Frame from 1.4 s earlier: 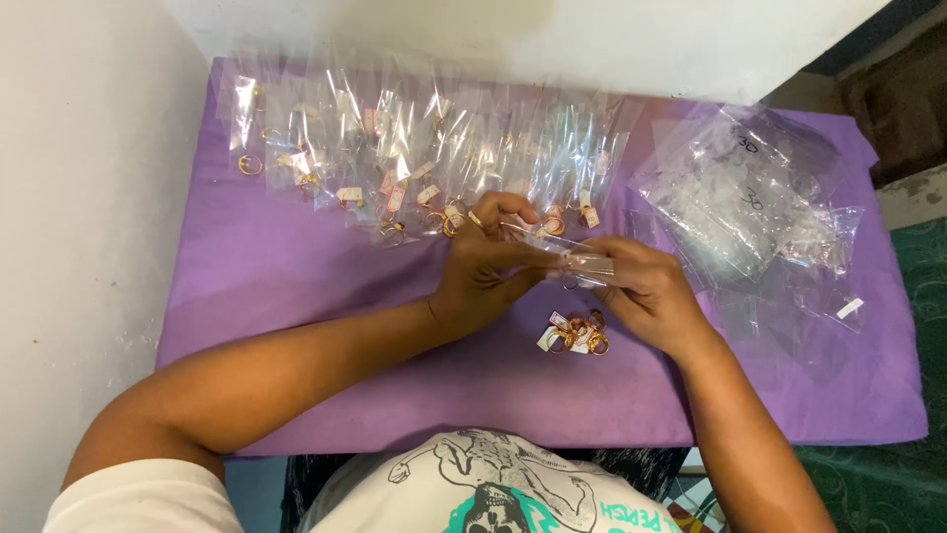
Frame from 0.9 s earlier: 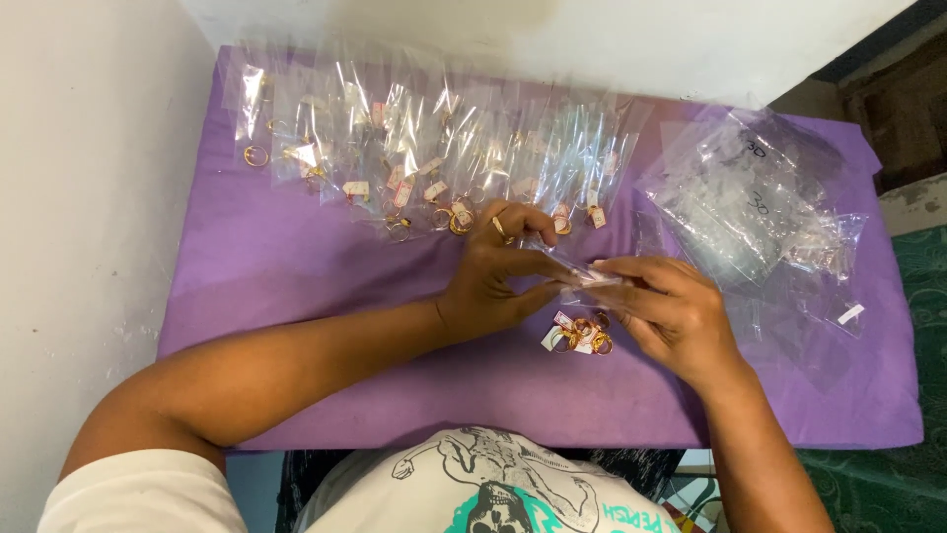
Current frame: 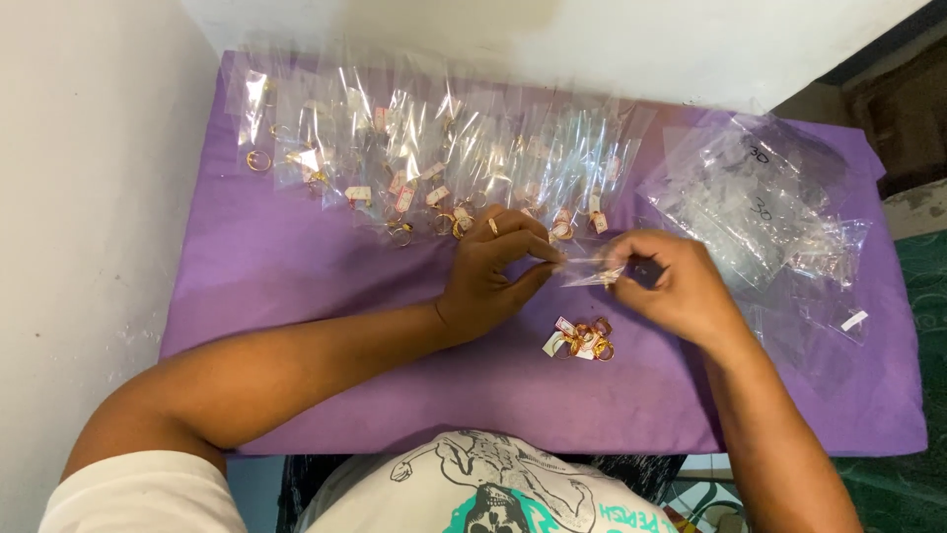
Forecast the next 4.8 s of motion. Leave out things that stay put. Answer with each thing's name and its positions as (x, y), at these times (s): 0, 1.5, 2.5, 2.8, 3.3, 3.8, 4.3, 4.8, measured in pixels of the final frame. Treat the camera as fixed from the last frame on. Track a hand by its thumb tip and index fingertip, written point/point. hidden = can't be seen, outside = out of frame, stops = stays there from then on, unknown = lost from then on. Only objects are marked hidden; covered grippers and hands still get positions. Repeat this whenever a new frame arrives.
small clear plastic bag: (583, 271) (585, 262) (584, 261) (582, 259) (578, 265) (590, 266) (596, 245) (365, 157)
gold ring with pink tag: (608, 272) (584, 257) (578, 258) (565, 260) (563, 263) (493, 240) (423, 216) (353, 192)
left hand: (556, 260)/(556, 260) (559, 259)/(554, 266) (553, 258)/(553, 262) (552, 257)/(553, 261) (562, 266)/(562, 262) (569, 275)/(560, 272) (561, 257)/(557, 257) (352, 174)/(353, 161)
right hand: (616, 283)/(611, 269) (638, 247)/(627, 232) (623, 246)/(619, 246) (632, 239)/(623, 233) (596, 269)/(598, 269) (616, 262)/(621, 257) (642, 251)/(661, 207) (632, 245)/(639, 214)

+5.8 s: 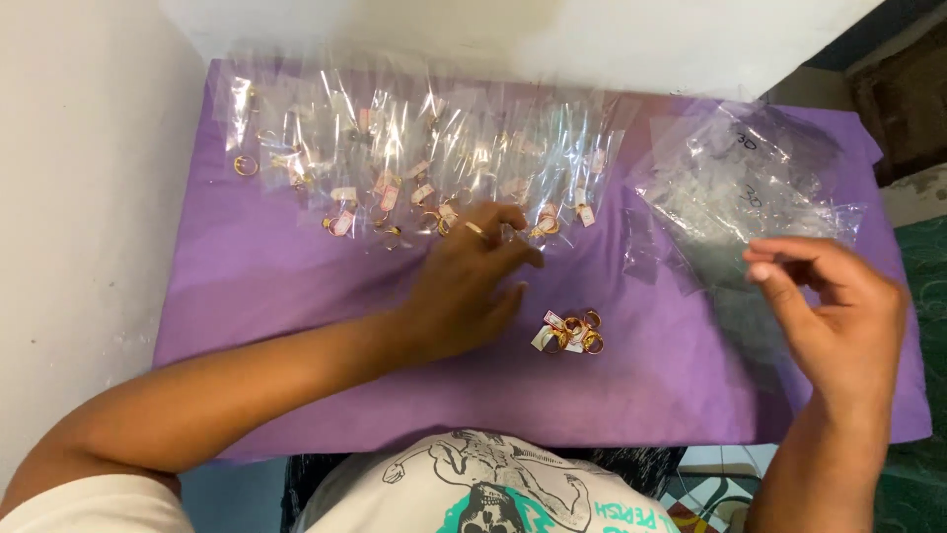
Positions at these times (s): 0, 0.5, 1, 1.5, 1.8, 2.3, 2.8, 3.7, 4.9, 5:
small clear plastic bag: hidden (748, 328) (763, 332) (628, 327) (603, 301) (600, 304) (598, 277) (607, 270) (575, 292) (572, 290)
left hand: (513, 287)/(534, 263) (537, 283)/(564, 272) (542, 282)/(563, 274) (583, 334)/(598, 264) (572, 316)/(563, 305) (569, 304)/(564, 303) (566, 282)/(564, 295) (568, 285)/(577, 233) (557, 269)/(540, 285) (554, 265)/(541, 283)
right hand: (753, 261)/(758, 247) (738, 374)/(765, 334) (780, 342)/(782, 346) (652, 310)/(655, 351) (656, 282)/(613, 320) (648, 320)/(634, 291) (626, 316)/(650, 287) (624, 294)/(623, 311) (617, 322)/(622, 324) (600, 343)/(608, 337)

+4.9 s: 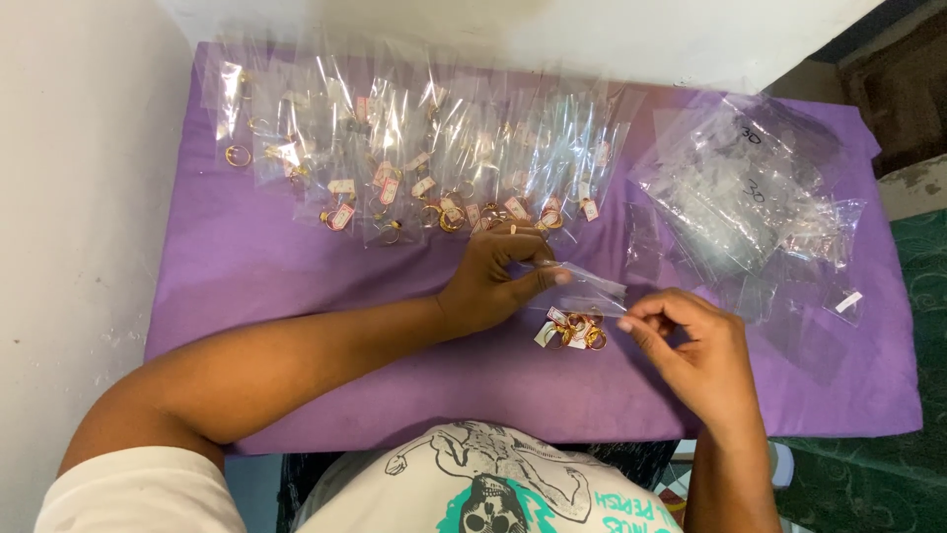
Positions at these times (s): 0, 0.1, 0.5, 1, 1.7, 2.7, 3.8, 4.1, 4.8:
gold ring: (595, 338) (595, 338) (600, 332) (619, 329) (618, 324) (647, 359) (661, 314) (618, 310) (620, 305)
gold ring with white tag: hidden hidden hidden (615, 332) (612, 326) (642, 359) stops
left hand: (564, 268)/(545, 283) (561, 264)/(547, 282) (561, 262)/(546, 282) (565, 263)/(549, 283) (564, 266)/(549, 284) (563, 265)/(547, 283) (565, 267)/(547, 283) (568, 271)/(548, 282) (571, 286)/(554, 291)
right hand: (623, 321)/(628, 323) (605, 342)/(612, 336) (600, 341)/(603, 325) (623, 320)/(615, 315) (609, 331)/(604, 314) (665, 308)/(656, 298) (669, 322)/(677, 318) (619, 315)/(631, 305) (618, 310)/(631, 302)

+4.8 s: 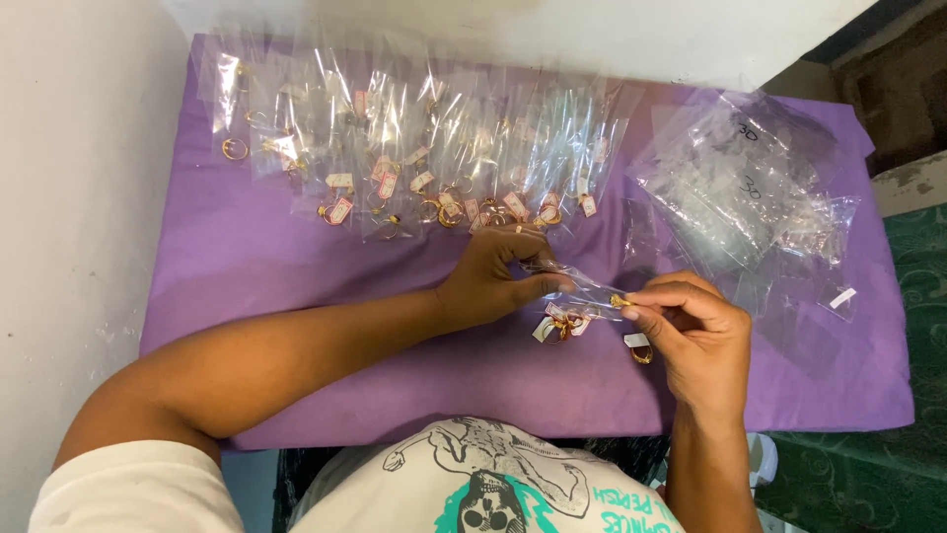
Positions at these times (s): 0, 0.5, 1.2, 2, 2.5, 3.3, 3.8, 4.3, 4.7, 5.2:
small clear plastic bag: (580, 292) (575, 303) (582, 289) (590, 295) (578, 302) (590, 311) (587, 277) (629, 217) (591, 210) (591, 210)
gold ring: (618, 301) (540, 372) (592, 340) (656, 300) (618, 307) (587, 312) (590, 285) (622, 240) (584, 234) (584, 234)
left hand: (570, 282)/(553, 286) (579, 318)/(571, 305) (575, 281)/(557, 287) (571, 285)/(592, 259) (572, 301)/(590, 277) (579, 305)/(572, 298) (577, 291)/(591, 268) (551, 257)/(560, 204) (552, 278)/(583, 266) (548, 274)/(580, 267)
right hand: (617, 306)/(629, 297) (623, 305)/(602, 286) (514, 425)/(505, 423) (660, 304)/(676, 291) (615, 305)/(636, 271) (685, 327)/(648, 273) (607, 289)/(613, 283) (657, 215)/(648, 217) (656, 215)/(658, 171) (726, 327)/(750, 283)

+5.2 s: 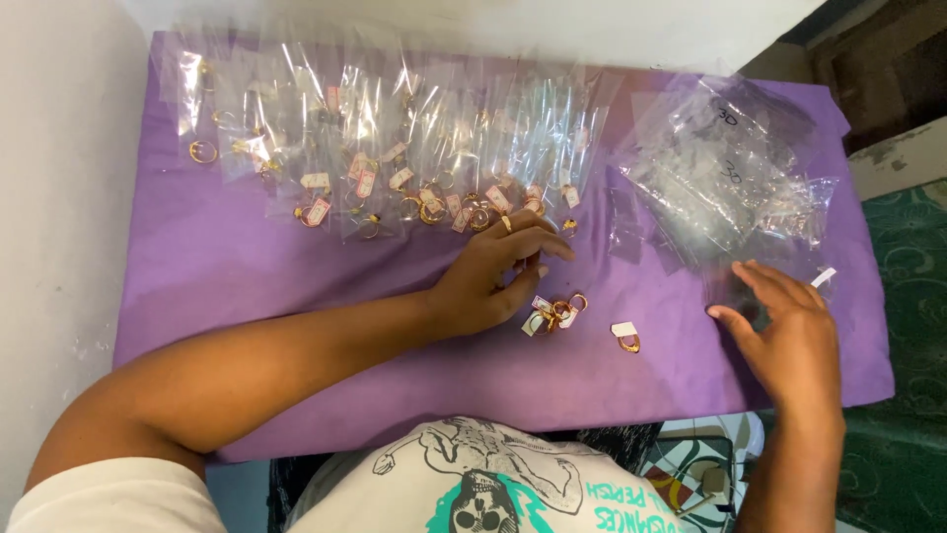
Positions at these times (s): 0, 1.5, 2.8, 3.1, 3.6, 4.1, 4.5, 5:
small clear plastic bag: hidden (792, 310) (600, 326) (596, 335) (593, 337) (593, 340) (592, 340) (589, 319)
left hand: (536, 267)/(568, 258) (537, 264)/(569, 266) (562, 283)/(545, 302) (565, 294)/(544, 312) stops
right hand: (714, 312)/(736, 267) (820, 331)/(813, 331) (656, 320)/(652, 299) (638, 330)/(640, 315) (652, 333)/(645, 316) (652, 342)/(639, 326) (642, 335)/(633, 324) (648, 300)/(649, 296)

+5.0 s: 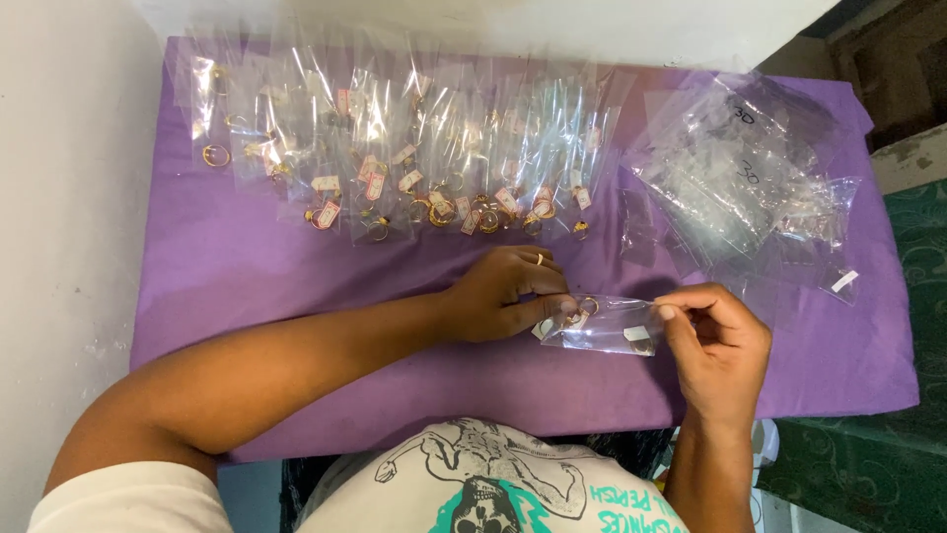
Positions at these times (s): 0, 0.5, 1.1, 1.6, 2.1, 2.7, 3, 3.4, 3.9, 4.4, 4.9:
gold ring with white tag: (642, 345) (642, 345) (642, 345) (642, 345) (642, 345) (642, 345) (639, 336) (737, 319) (712, 305) (657, 298) (624, 310)
left hand: (574, 302)/(553, 322) (570, 294)/(540, 319) (576, 303)/(557, 325) (583, 310)/(593, 284) (581, 310)/(569, 315) (575, 300)/(569, 302) (574, 294)/(575, 294) stops
right hand: (661, 305)/(661, 301) (651, 311)/(658, 290) (654, 302)/(661, 302) (633, 306)/(641, 289) (624, 301)/(626, 292) (678, 348)/(681, 336) (639, 346)/(642, 339) (748, 335)/(754, 323) (716, 303)/(731, 302) (652, 309)/(667, 289) (678, 307)/(661, 300)

